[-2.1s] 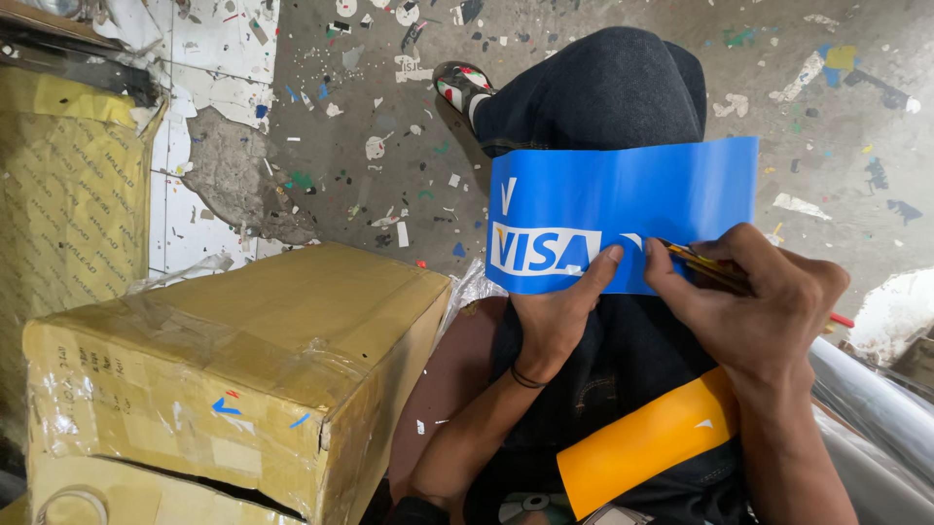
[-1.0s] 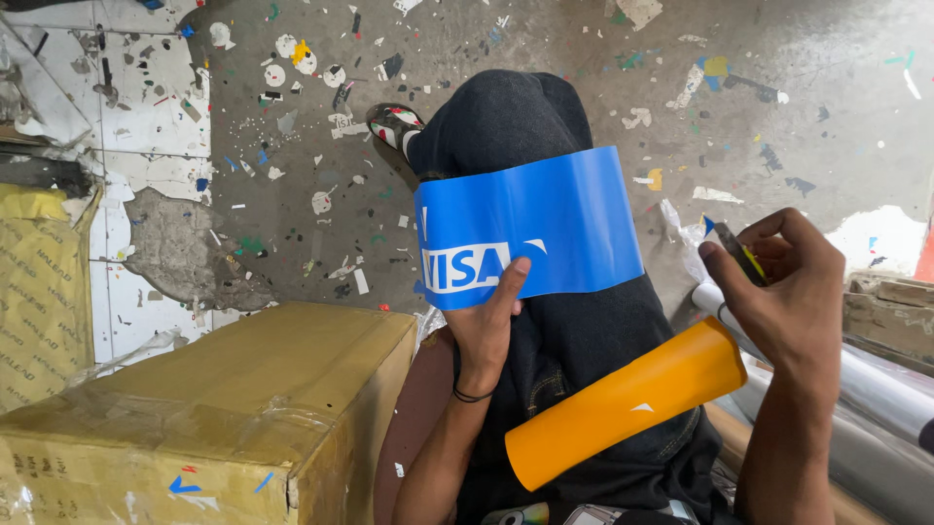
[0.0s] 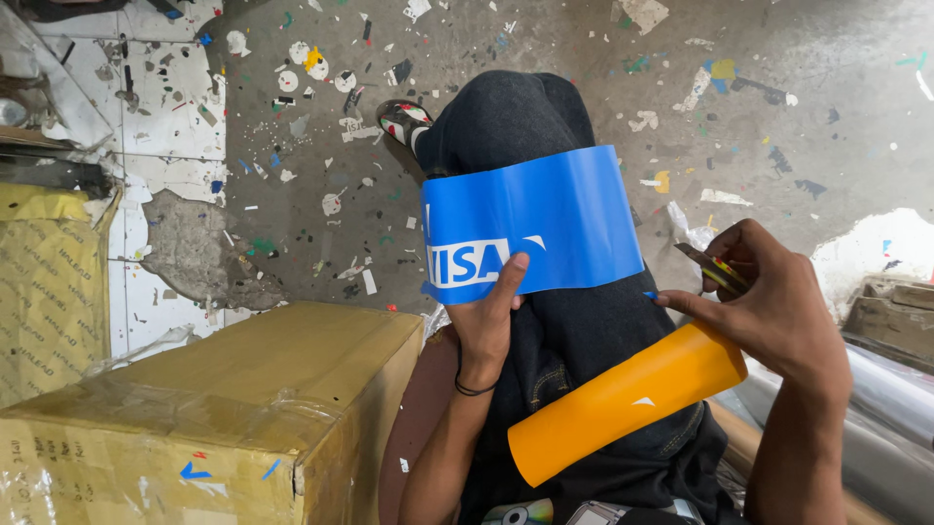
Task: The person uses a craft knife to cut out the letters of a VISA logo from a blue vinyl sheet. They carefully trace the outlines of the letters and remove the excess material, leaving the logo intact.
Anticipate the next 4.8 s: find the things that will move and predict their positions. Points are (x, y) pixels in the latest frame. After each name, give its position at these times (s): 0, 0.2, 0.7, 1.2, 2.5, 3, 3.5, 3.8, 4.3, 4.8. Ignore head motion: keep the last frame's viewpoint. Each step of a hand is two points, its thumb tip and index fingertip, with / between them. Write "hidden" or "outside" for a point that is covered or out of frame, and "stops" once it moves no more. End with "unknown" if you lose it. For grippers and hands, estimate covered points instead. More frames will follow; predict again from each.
blue vinyl sheet with VISA logo: (531, 225) (533, 225) (538, 224) (550, 223) (581, 203) stops
curled orange vinyl sheet: (628, 400) (628, 400) (629, 390) (660, 332) (582, 302) stops
yellow and red craft knife: (721, 273) (717, 267) (749, 336) (826, 330) (660, 345) stops
small blue vinyl triangle: (649, 295) (652, 296) (649, 286) hidden (604, 315) stops
left hand: (523, 258)/(502, 247) (524, 258)/(505, 251) (519, 279)/(514, 286) (526, 292)/(515, 263) (575, 302)/(558, 281) (573, 308)/(560, 285) stops
right hand: (663, 301)/(715, 264) (665, 306)/(710, 263) (700, 353)/(702, 308) (765, 309)/(784, 264) (620, 321)/(645, 323) (622, 316)/(649, 313) (620, 313)/(649, 321) stops

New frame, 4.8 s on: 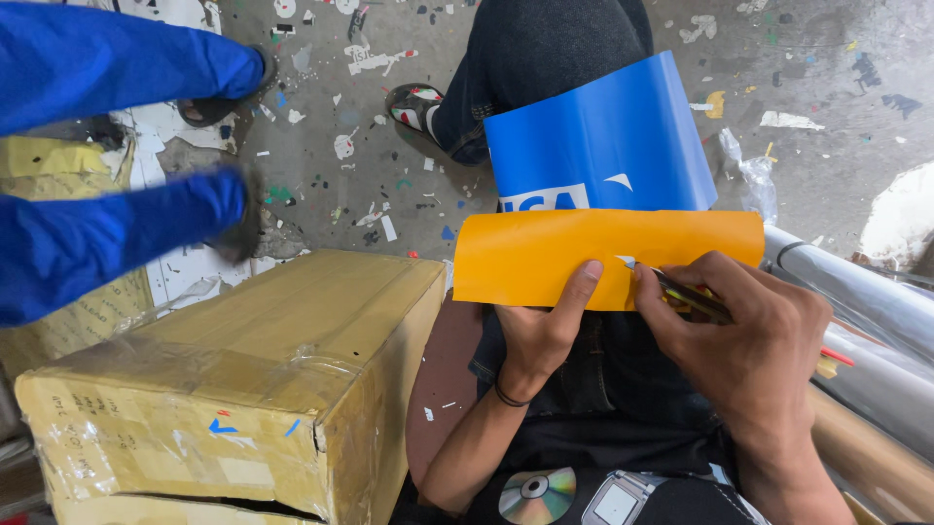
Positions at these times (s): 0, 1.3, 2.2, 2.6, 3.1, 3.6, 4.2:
left hand: (592, 266)/(580, 241) (589, 266)/(577, 241) (609, 279)/(600, 251) stops

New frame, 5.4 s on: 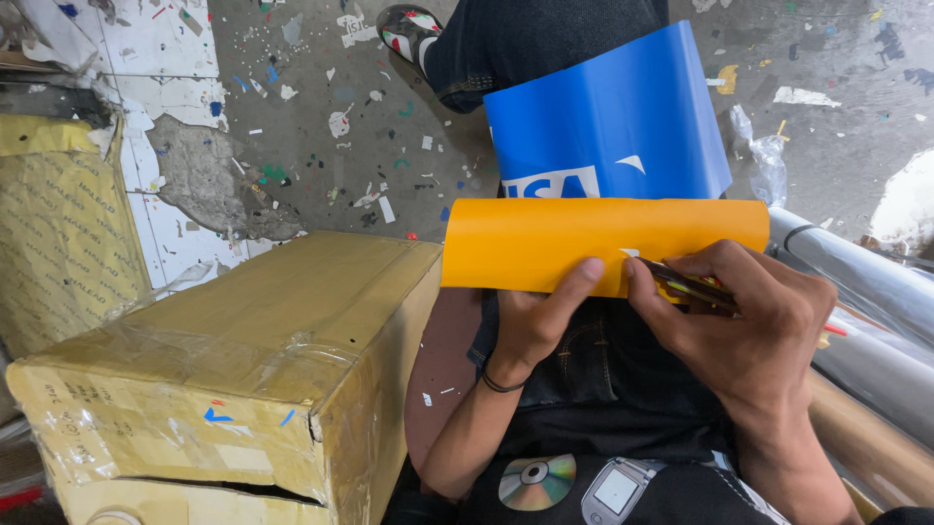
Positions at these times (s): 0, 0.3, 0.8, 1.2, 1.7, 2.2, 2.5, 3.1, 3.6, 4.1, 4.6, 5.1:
curled orange vinyl sheet: (604, 245) (607, 246) (624, 263) (618, 314) (655, 310) stops
yellow and red craft knife: (698, 287) (700, 289) (740, 298) (804, 269) (779, 148) (737, 139) (730, 137) stops
small orange vinyl triangle: hidden hidden (653, 287) (693, 256) (668, 166) (635, 161) (630, 156) (629, 157) stops
left hand: (591, 268)/(590, 237) (582, 263)/(583, 237) (597, 286)/(590, 262) (572, 374)/(581, 381) (600, 244)/(460, 132) (622, 200)/(493, 56) (622, 196)/(507, 58) (623, 195)/(509, 58) (624, 195)/(507, 64) (603, 158)/(503, 59) stops
right hand: (645, 268)/(684, 259) (642, 268)/(685, 269) (675, 285)/(707, 286) (726, 258)/(757, 255) (708, 165)/(750, 153) (666, 150)/(712, 131) (662, 148)/(708, 128) (660, 151)/(703, 135) (658, 152)/(700, 131) stops

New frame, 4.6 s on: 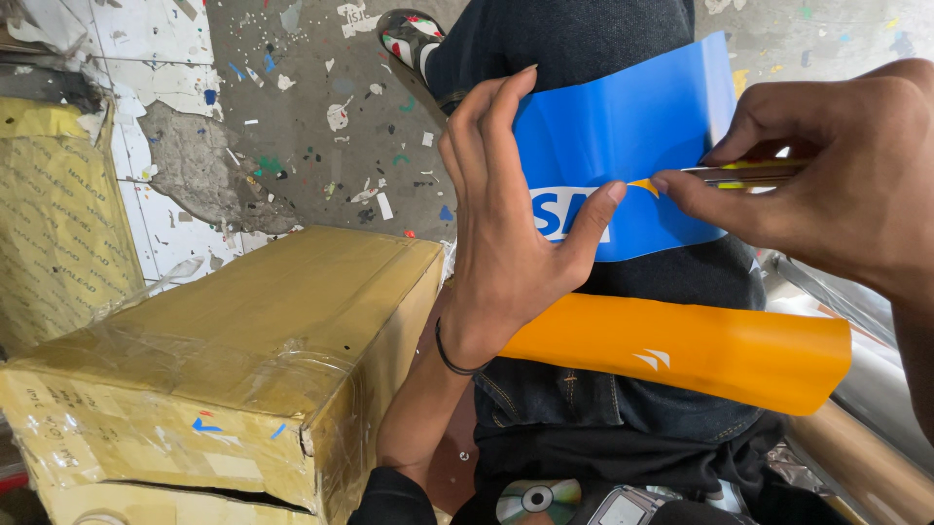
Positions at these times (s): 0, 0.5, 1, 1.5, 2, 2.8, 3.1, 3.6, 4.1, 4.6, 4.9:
left hand: (621, 190)/(522, 86) (617, 184)/(518, 85) (616, 182)/(518, 82) (616, 181)/(518, 84) (616, 180)/(521, 83) (619, 180)/(523, 81) (634, 179)/(520, 83) stops

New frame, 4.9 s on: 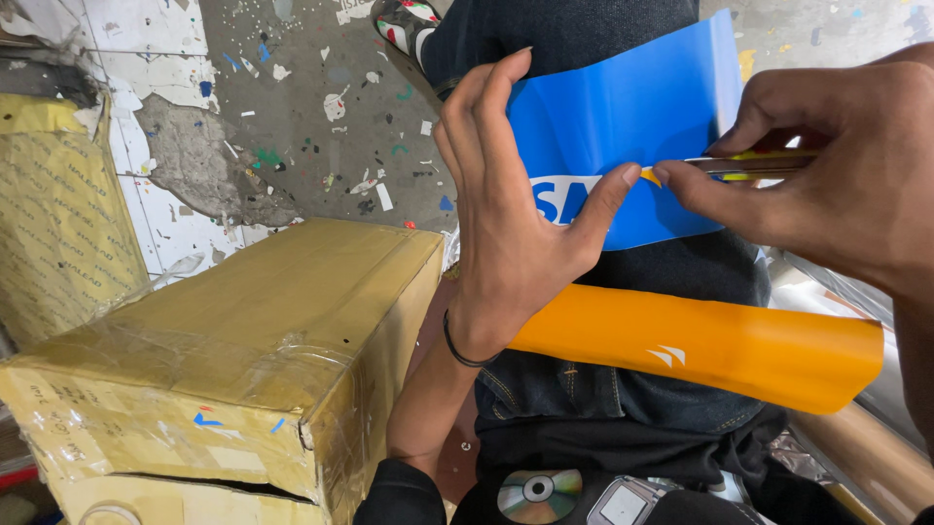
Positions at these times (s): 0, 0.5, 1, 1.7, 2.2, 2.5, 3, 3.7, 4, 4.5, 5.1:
blue vinyl sheet with VISA logo: (619, 140) (617, 140) (619, 139) (620, 140) (616, 136) (616, 137) (614, 138) (602, 162) (602, 162) (602, 162) (619, 149)
yellow and red craft knife: (759, 163) (757, 164) (757, 165) (752, 169) (741, 175) (735, 182) (740, 185) (757, 203) (761, 208) (762, 199) (763, 145)
left hand: (639, 173)/(516, 73) (640, 172)/(516, 70) (635, 171)/(517, 71) (630, 169)/(516, 68) (627, 165)/(514, 68) (631, 163)/(514, 66) (626, 163)/(512, 69) (550, 232)/(443, 155) (523, 250)/(425, 183) (525, 239)/(439, 161) (636, 148)/(564, 42)
right hand: (677, 169)/(732, 154) (676, 169)/(733, 156) (674, 168)/(732, 152) (675, 182)/(724, 166) (687, 183)/(724, 170) (686, 187)/(720, 178) (696, 186)/(727, 171) (715, 175)/(740, 170) (711, 182)/(731, 180) (711, 185)/(732, 178) (691, 155)/(753, 114)

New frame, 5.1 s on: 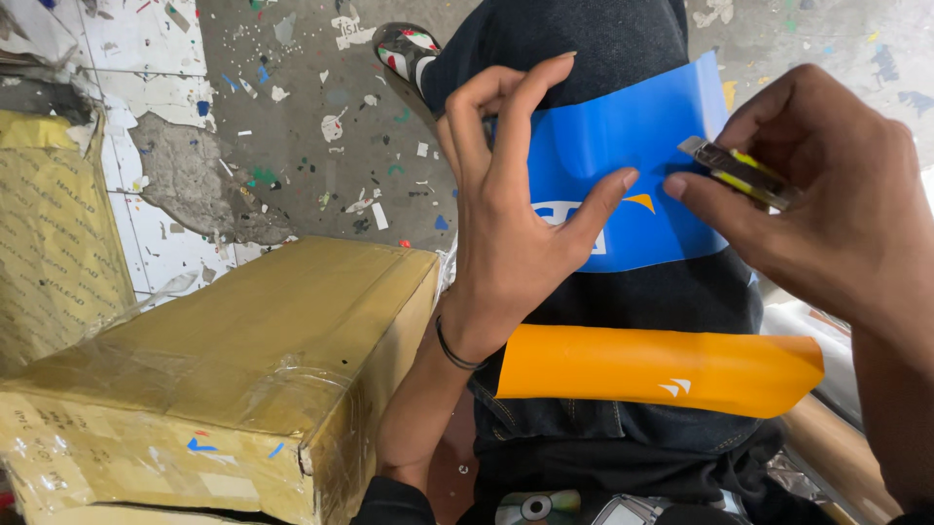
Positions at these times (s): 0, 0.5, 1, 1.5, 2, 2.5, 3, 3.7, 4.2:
yellow and red craft knife: (746, 174) (728, 166) (729, 165) (737, 167) (713, 166) (719, 169) (740, 184) (745, 256) (710, 243)
left hand: (630, 175)/(565, 79) (620, 174)/(558, 79) (624, 174)/(560, 82) (623, 175)/(558, 82) (621, 179)/(557, 81) (616, 188)/(556, 84) (619, 198)/(549, 91) (608, 201)/(567, 146) (612, 198)/(582, 148)
right hand: (680, 182)/(735, 145) (661, 191)/(726, 137) (651, 199)/(724, 136) (670, 196)/(723, 137) (639, 197)/(708, 142) (638, 192)/(707, 138) (674, 203)/(720, 145) (705, 246)/(712, 219) (659, 237)/(690, 198)

